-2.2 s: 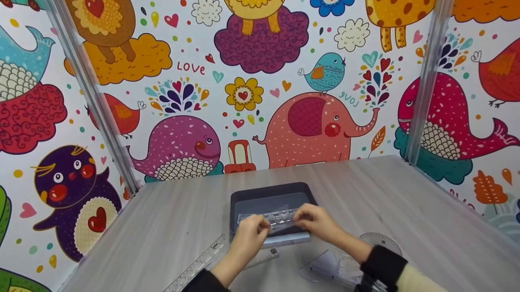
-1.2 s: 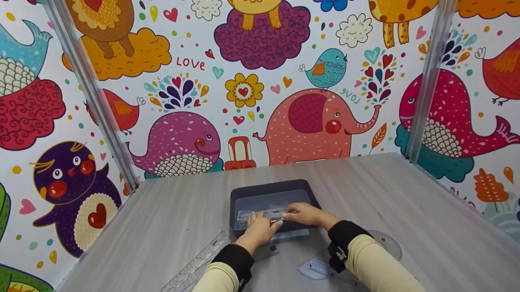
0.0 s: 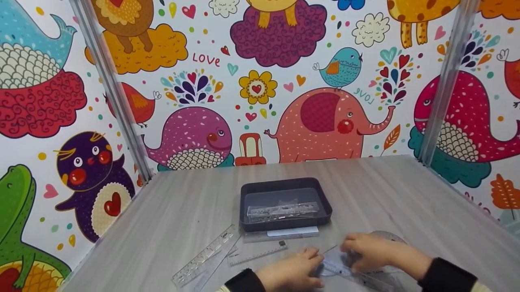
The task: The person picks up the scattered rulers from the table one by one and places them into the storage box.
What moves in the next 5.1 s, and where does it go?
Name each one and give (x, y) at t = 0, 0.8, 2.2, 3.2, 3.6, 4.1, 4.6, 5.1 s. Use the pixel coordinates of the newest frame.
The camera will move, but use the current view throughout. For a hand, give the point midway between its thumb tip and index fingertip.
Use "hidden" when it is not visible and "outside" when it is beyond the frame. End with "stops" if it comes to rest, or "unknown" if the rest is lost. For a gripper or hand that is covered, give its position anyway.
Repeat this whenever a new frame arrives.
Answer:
pale lavender ruler: (336, 268) (329, 282) (294, 234) (283, 212) stops
left hand: (323, 274) (303, 289) (270, 235) (278, 229) (278, 227) (267, 251) (252, 260) (242, 255)
right hand: (348, 265) (342, 279) (316, 232) (300, 221) (307, 211) (337, 232) (331, 253) (280, 247)

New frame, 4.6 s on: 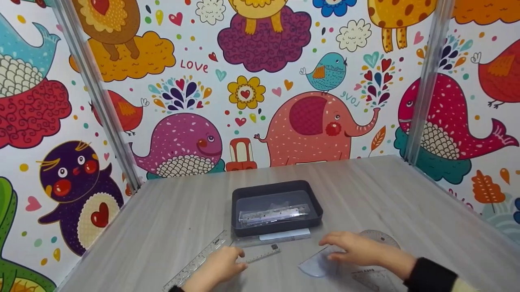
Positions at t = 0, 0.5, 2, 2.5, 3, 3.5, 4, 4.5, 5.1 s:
clear ruler with small black mark: (254, 255) (251, 256) (245, 256) (244, 258) (244, 257) (246, 257) (251, 255) (276, 220) (278, 200)
left hand: (245, 265) (235, 261) (232, 266) (231, 264) (231, 265) (233, 263) (238, 267) (260, 232) (258, 207)
right hand: (323, 254) (273, 251) (264, 257) (263, 257) (264, 258) (263, 257) (268, 253) (297, 221) (300, 200)

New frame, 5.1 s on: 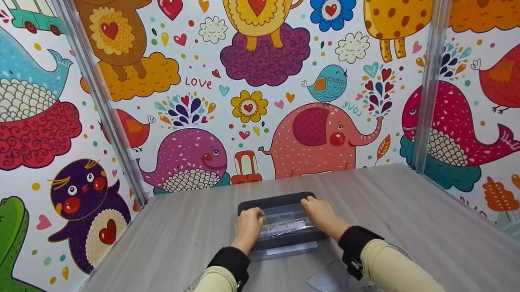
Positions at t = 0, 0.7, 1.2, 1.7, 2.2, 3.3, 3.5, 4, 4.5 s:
clear ruler with small black mark: (284, 213) (279, 228) (275, 228) stops
blue-tinted protractor: (327, 278) (327, 278) (327, 278) (327, 278) (327, 278) (282, 279) stops
left hand: (263, 220) (266, 231) (258, 233) (265, 266) (285, 285) (276, 290) (277, 291) stops
right hand: (306, 212) (292, 224) (297, 212) (324, 249) (333, 276) (287, 286) (288, 285) (286, 284) (289, 288)

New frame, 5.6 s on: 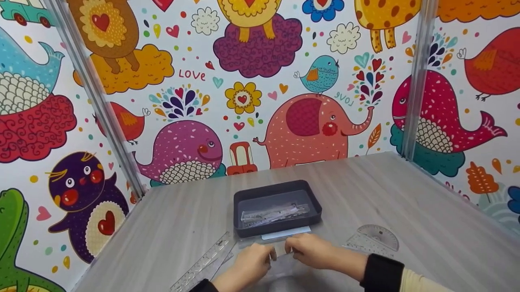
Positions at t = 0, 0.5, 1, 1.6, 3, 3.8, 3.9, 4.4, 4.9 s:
blue-tinted protractor: (280, 261) (280, 218) (277, 205) (275, 213) stops
left hand: (270, 264) (272, 222) (269, 208) (274, 217) (266, 228) (264, 251) (263, 252) (258, 255) (260, 259)
right hand: (291, 256) (292, 217) unknown

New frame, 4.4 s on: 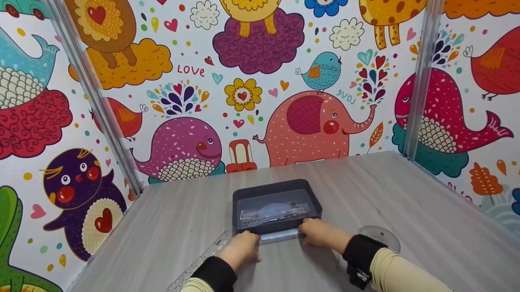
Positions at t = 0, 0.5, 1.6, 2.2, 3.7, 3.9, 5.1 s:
clear ruler with light blue label: (276, 236) (277, 242) (275, 245) (282, 249) (277, 205) stops
left hand: (257, 255) (258, 260) (251, 258) (255, 258) (257, 216) (257, 217) (239, 206)
right hand: (305, 243) (306, 243) (305, 240) (310, 247) (287, 206) (285, 209) (332, 173)

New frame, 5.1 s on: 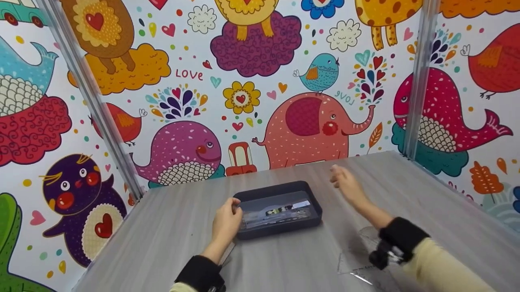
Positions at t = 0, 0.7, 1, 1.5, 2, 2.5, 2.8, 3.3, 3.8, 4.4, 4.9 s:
clear gray protractor: (373, 237) (378, 239) (376, 239) (348, 241) (309, 244) (299, 243) (298, 242) (303, 239) stops
clear triangular set square: (354, 256) (358, 257) (356, 257) (334, 261) (293, 262) (272, 259) stops
clear set square with black lettering: (370, 278) (374, 278) (373, 278) (353, 284) (303, 285) (283, 282) stops
left hand: (239, 210) (235, 241) (239, 244) (243, 247) (248, 250) (258, 258) (264, 261) (268, 263) (267, 258) stops
right hand: (331, 174) (365, 256) (365, 265) (339, 268) (295, 271) (275, 266) stops

